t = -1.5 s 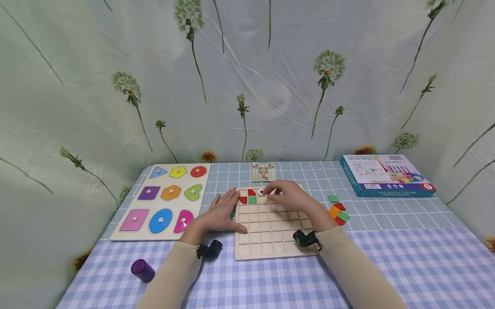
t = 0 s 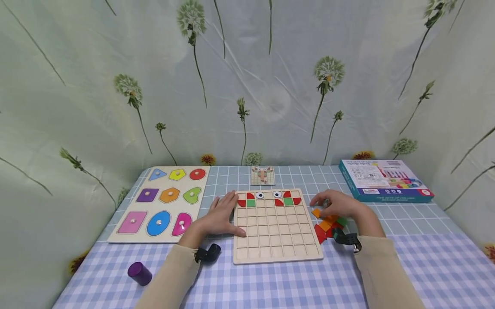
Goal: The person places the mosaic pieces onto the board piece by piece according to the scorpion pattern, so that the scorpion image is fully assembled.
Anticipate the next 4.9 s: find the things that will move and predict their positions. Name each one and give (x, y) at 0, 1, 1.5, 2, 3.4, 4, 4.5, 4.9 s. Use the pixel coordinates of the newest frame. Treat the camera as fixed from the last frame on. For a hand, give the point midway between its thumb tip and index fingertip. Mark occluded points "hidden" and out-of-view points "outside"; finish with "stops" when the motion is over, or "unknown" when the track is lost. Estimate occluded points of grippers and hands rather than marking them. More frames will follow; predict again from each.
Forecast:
orange square tile: (316, 213) (312, 206) (304, 195) (289, 195) (270, 201) stops
right hand: (313, 213) (310, 208) (301, 195) (287, 196) (269, 202) (269, 203) (287, 194) (301, 192)

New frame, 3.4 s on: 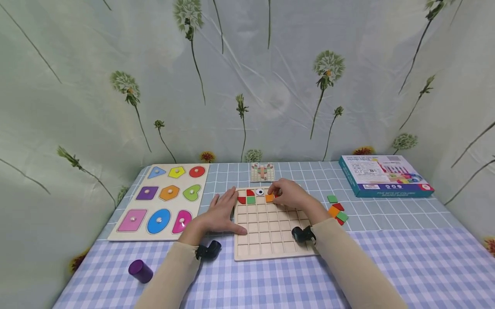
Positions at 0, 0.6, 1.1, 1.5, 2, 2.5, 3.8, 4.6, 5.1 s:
red quarter-circle tile: (339, 206) (339, 206) (339, 206) (339, 206) (339, 206) (339, 206) (338, 206) (317, 194) (300, 192)
right hand: (269, 199) (269, 200) (287, 191) (301, 189) (317, 190) (326, 206) (334, 208) (314, 193) (298, 189)

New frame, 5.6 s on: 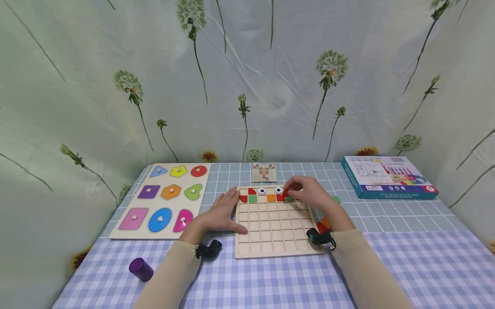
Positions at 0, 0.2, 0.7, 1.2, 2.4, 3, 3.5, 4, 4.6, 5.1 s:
red quarter-circle tile: (285, 193) (278, 194) (267, 196) (262, 197) stops
orange square tile: (335, 212) (335, 212) (335, 212) (335, 212) (335, 212) (335, 212) (335, 212) (335, 212) (334, 211) (324, 199)
right hand: (285, 192) (277, 193) (264, 193) (261, 196) (271, 197) (297, 198) (317, 209) (327, 216) (328, 215) (320, 203)

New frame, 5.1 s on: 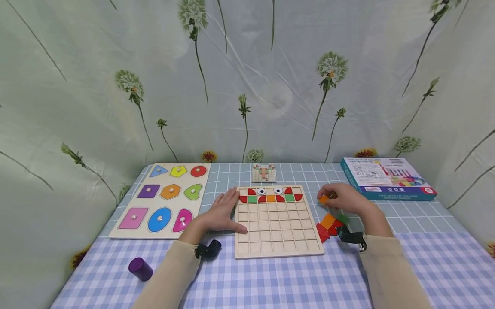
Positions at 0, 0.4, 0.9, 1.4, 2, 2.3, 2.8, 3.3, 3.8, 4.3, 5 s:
orange square tile: (323, 199) (314, 197) (299, 199) (286, 198) (278, 203) (275, 205) stops
right hand: (320, 204) (310, 201) (296, 202) (285, 201) (276, 205) (274, 207) (271, 208) (275, 206) (302, 193) (323, 194) (331, 203)

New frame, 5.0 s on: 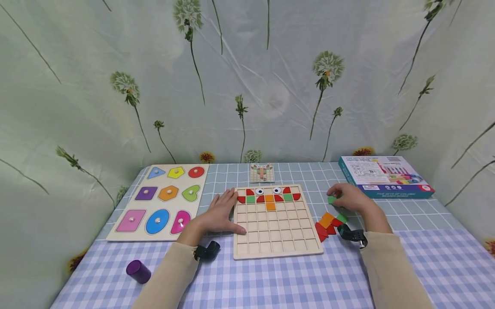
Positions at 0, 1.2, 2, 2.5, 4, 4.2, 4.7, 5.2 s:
green square tile: (332, 200) (317, 197) (292, 194) (279, 195) (264, 206) stops
right hand: (329, 202) (314, 195) (291, 194) (278, 197) (262, 207) (263, 205) (261, 206) (268, 205)

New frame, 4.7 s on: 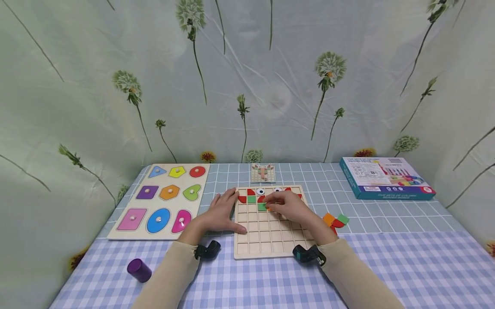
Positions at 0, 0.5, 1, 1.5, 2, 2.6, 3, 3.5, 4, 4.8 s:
red quarter-circle tile: (320, 228) (320, 228) (320, 228) (320, 228) (320, 228) (319, 227) (318, 222) (317, 218) stops
right hand: (262, 206) (269, 205) (284, 206) (302, 214) (312, 222) (315, 225) (313, 220) (315, 219) (315, 214) (324, 215)

